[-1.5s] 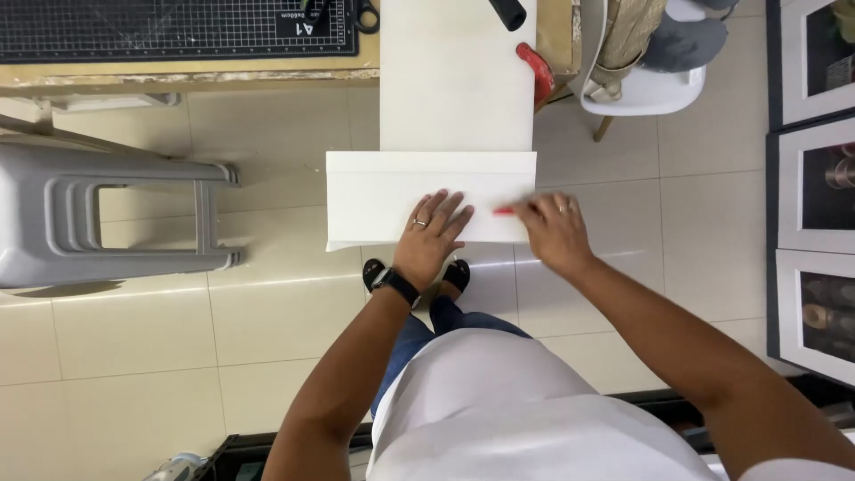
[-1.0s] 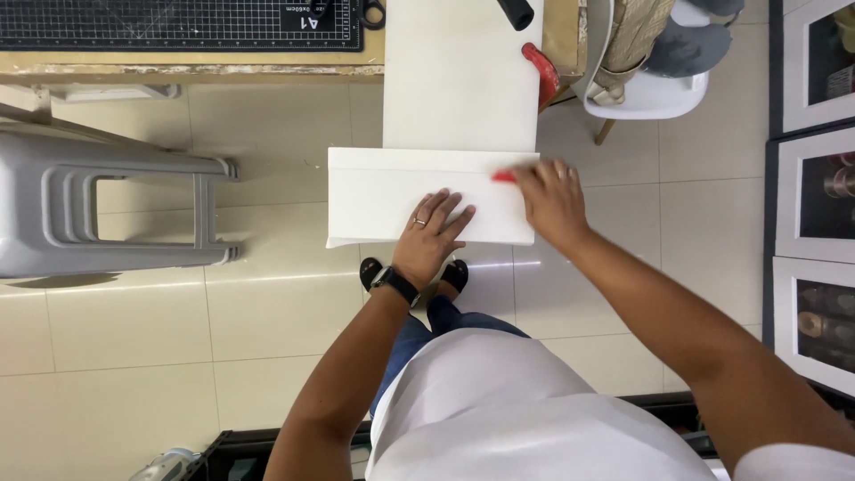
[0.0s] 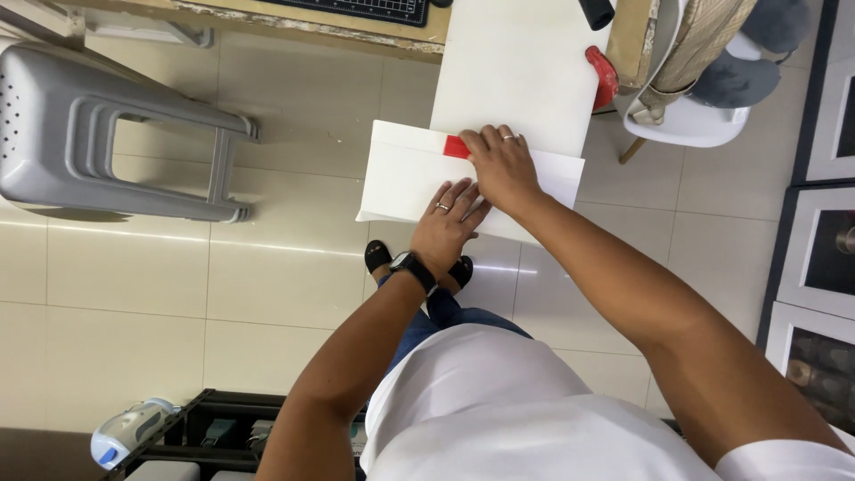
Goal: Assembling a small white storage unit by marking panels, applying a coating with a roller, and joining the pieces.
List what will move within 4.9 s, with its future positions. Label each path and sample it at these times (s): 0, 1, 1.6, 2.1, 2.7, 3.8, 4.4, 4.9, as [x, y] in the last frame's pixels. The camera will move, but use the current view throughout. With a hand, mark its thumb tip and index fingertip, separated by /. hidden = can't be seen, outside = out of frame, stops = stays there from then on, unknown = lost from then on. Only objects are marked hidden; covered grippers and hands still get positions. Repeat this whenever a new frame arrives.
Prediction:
white box-shaped storage unit: [470, 183] [503, 191] [509, 186] [512, 187] [508, 189] [519, 191] [493, 240] [237, 254]
red plastic squeegee: [457, 147] [589, 194] [473, 157] [444, 151] [603, 235] [653, 250] [606, 272] [391, 279]
left hand: [474, 235]/[490, 200] [438, 231]/[404, 153] [417, 214]/[409, 161] [400, 195]/[410, 163] [406, 188]/[411, 164] [425, 184]/[416, 159] [422, 215]/[397, 193] [107, 240]/[109, 221]
right hand: [472, 159]/[466, 137] [577, 211]/[609, 189] [466, 182]/[479, 157] [449, 174]/[455, 141] [588, 251]/[622, 235] [643, 240]/[680, 248] [601, 248]/[592, 262] [371, 264]/[369, 266]

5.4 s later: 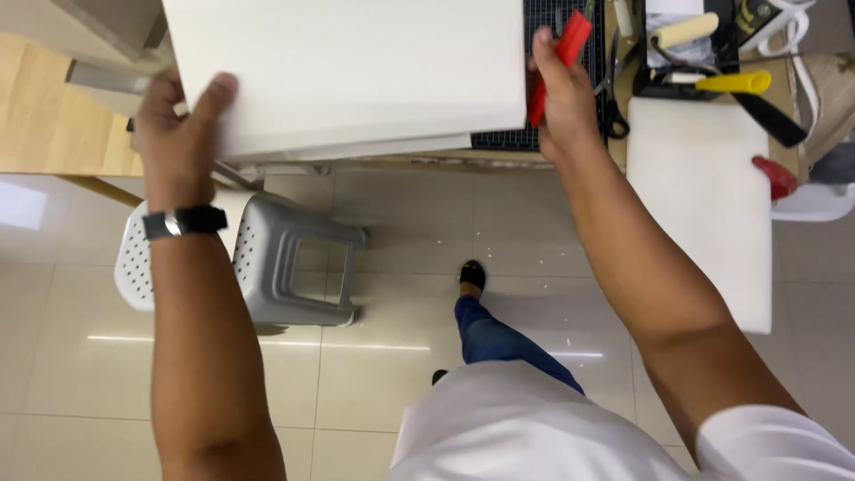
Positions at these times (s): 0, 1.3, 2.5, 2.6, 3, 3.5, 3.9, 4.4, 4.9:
white box-shaped storage unit: [354, 67] outside [329, 36] [329, 35] [332, 25] [335, 24] stops
red plastic squeegee: [561, 64] [597, 18] stops
blue utility knife: hidden [550, 65] [497, 104] [496, 105] [486, 103] [460, 101] [460, 101] [456, 95] [490, 67]
left hand: [229, 82]/[213, 74] outside [441, 124]/[441, 97] [441, 124]/[440, 97] [442, 119]/[441, 91] stops
right hand: [543, 35]/[538, 68] [560, 37]/[559, 41] [490, 91]/[499, 80] [490, 91]/[500, 81] [475, 101]/[489, 85] [460, 113]/[460, 78] [459, 115]/[461, 80] [453, 108]/[453, 77] [465, 70]/[498, 43]

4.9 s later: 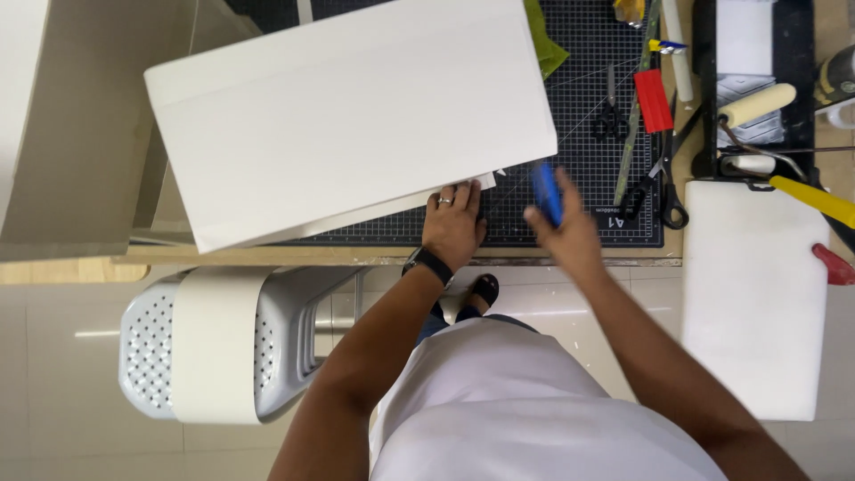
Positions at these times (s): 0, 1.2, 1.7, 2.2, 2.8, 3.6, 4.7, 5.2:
white box-shaped storage unit: [353, 116] [362, 136] [341, 122] [348, 112] [350, 113] [352, 107] stops
blue utility knife: [546, 192] [461, 239] [443, 238] [406, 243] [401, 242] [401, 243] [413, 246] [408, 241]
left hand: [484, 222]/[477, 186] [454, 268]/[313, 273] [365, 198]/[220, 195] [367, 184]/[220, 177] [372, 185]/[221, 179] [369, 188]/[224, 175] [372, 187]/[220, 175] [365, 187]/[220, 173]
right hand: [525, 213]/[559, 172] [444, 263]/[452, 227] [454, 260]/[437, 217] [422, 258]/[395, 233] [419, 258]/[392, 232] [428, 264]/[397, 236] [430, 263]/[402, 235] [438, 265]/[406, 237]

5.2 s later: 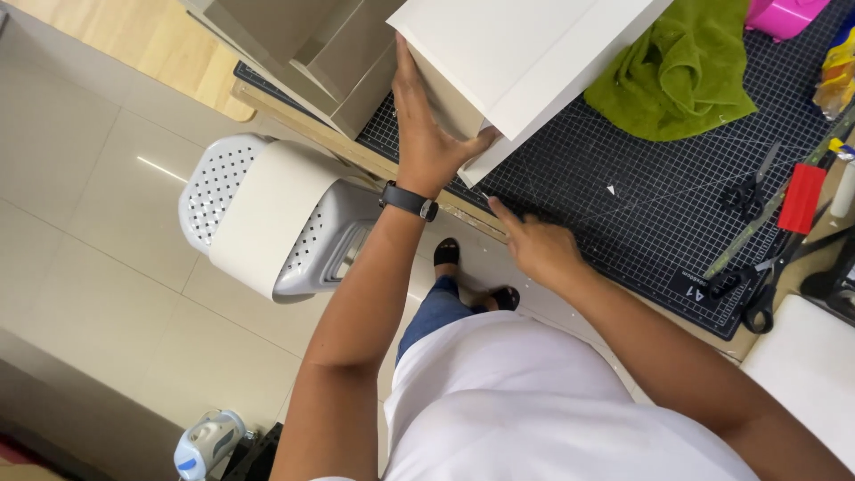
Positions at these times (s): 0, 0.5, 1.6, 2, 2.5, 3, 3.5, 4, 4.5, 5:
white box-shaped storage unit: [518, 51] [505, 34] [580, 18] [584, 60] [623, 115] [622, 115] [602, 132] stops
blue utility knife: [494, 204] [661, 168] [717, 139] [719, 172] [720, 209] [722, 244] [724, 270] [678, 281] [678, 281] [672, 275]
left hand: [499, 128]/[396, 42] [498, 126]/[391, 40] outside [668, 115]/[723, 82] [727, 216]/[768, 224] [692, 285]/[690, 273] [660, 234]/[676, 234] [663, 246]/[668, 242] [601, 260]/[597, 254] [601, 267]/[585, 261]
right hand: [509, 240]/[494, 199] [655, 162]/[671, 139] [704, 151]/[729, 125] [716, 197]/[718, 193] [742, 251]/[732, 256] [704, 248]/[706, 246] [711, 255]/[738, 248] [660, 303]/[686, 271] [659, 304]/[687, 270] [653, 305]/[677, 267]

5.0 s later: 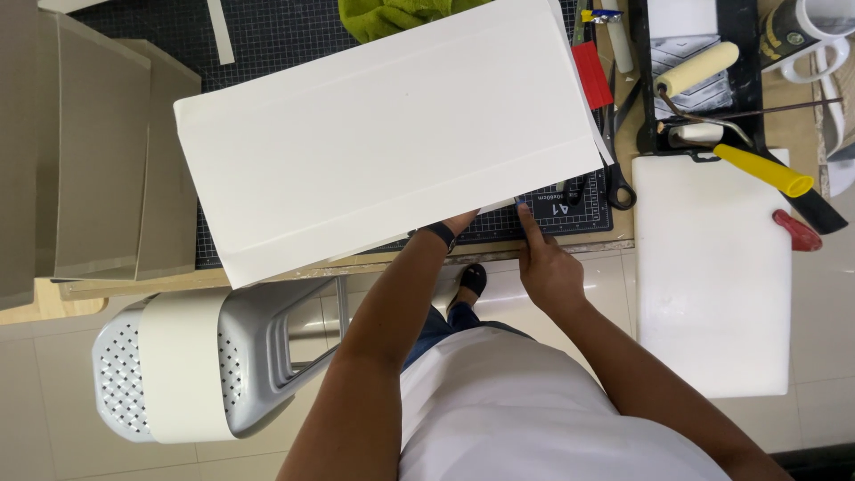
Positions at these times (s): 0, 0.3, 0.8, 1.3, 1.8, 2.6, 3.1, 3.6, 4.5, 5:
white box-shaped storage unit: [387, 136] [387, 138] [383, 126] [373, 136] [322, 144] [301, 131] [303, 129] [301, 131] [282, 136] [275, 154]
blue utility knife: [524, 216] [525, 218] [557, 250] [564, 234] [464, 231] [396, 233] [389, 232] [382, 233] [501, 225] [509, 143]
left hand: [465, 246]/[458, 244] [523, 197]/[503, 205] [537, 188]/[507, 207] [459, 260]/[448, 254] [369, 285]/[238, 259] [335, 222]/[191, 219] [335, 223]/[193, 217] [337, 222]/[193, 216] [333, 219]/[187, 216] [324, 251]/[158, 254]
right hand: [527, 250]/[522, 208] [531, 255]/[523, 212] [556, 275]/[555, 233] [553, 256]/[567, 211] [462, 267]/[448, 225] [408, 260]/[375, 238] [405, 258]/[372, 237] [401, 260]/[364, 240] [495, 254]/[483, 190] [509, 185]/[529, 136]

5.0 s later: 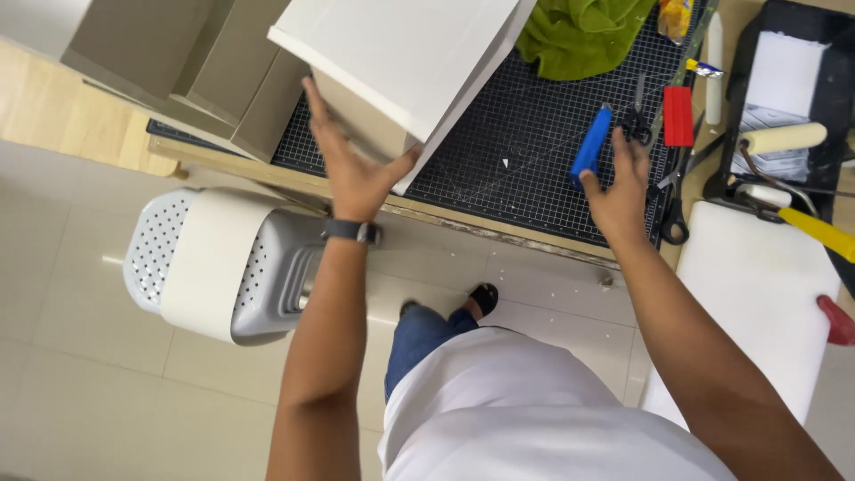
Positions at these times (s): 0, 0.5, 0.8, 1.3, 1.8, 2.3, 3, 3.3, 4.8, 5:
white box-shaped storage unit: [401, 64] [416, 405] outside outside [717, 418] [729, 431] [759, 447] [748, 447] [718, 431] [716, 430]
thin brown paintbrush: [802, 187] [802, 187] [802, 187] [802, 187] [802, 187] [819, 175] outside outside [718, 424] [714, 423]
left hand: [420, 148]/[298, 85] [293, 480]/[301, 360] outside/[545, 458] outside [707, 465]/[766, 411] [717, 466]/[777, 424] [686, 425]/[662, 384] [673, 427]/[647, 396] [630, 394]/[629, 385] [629, 394]/[628, 384]
right hand: [585, 171]/[620, 131] [581, 378]/[601, 347] outside/[648, 470] outside outside outside outside outside [749, 445]/[726, 436] [745, 445]/[720, 437]

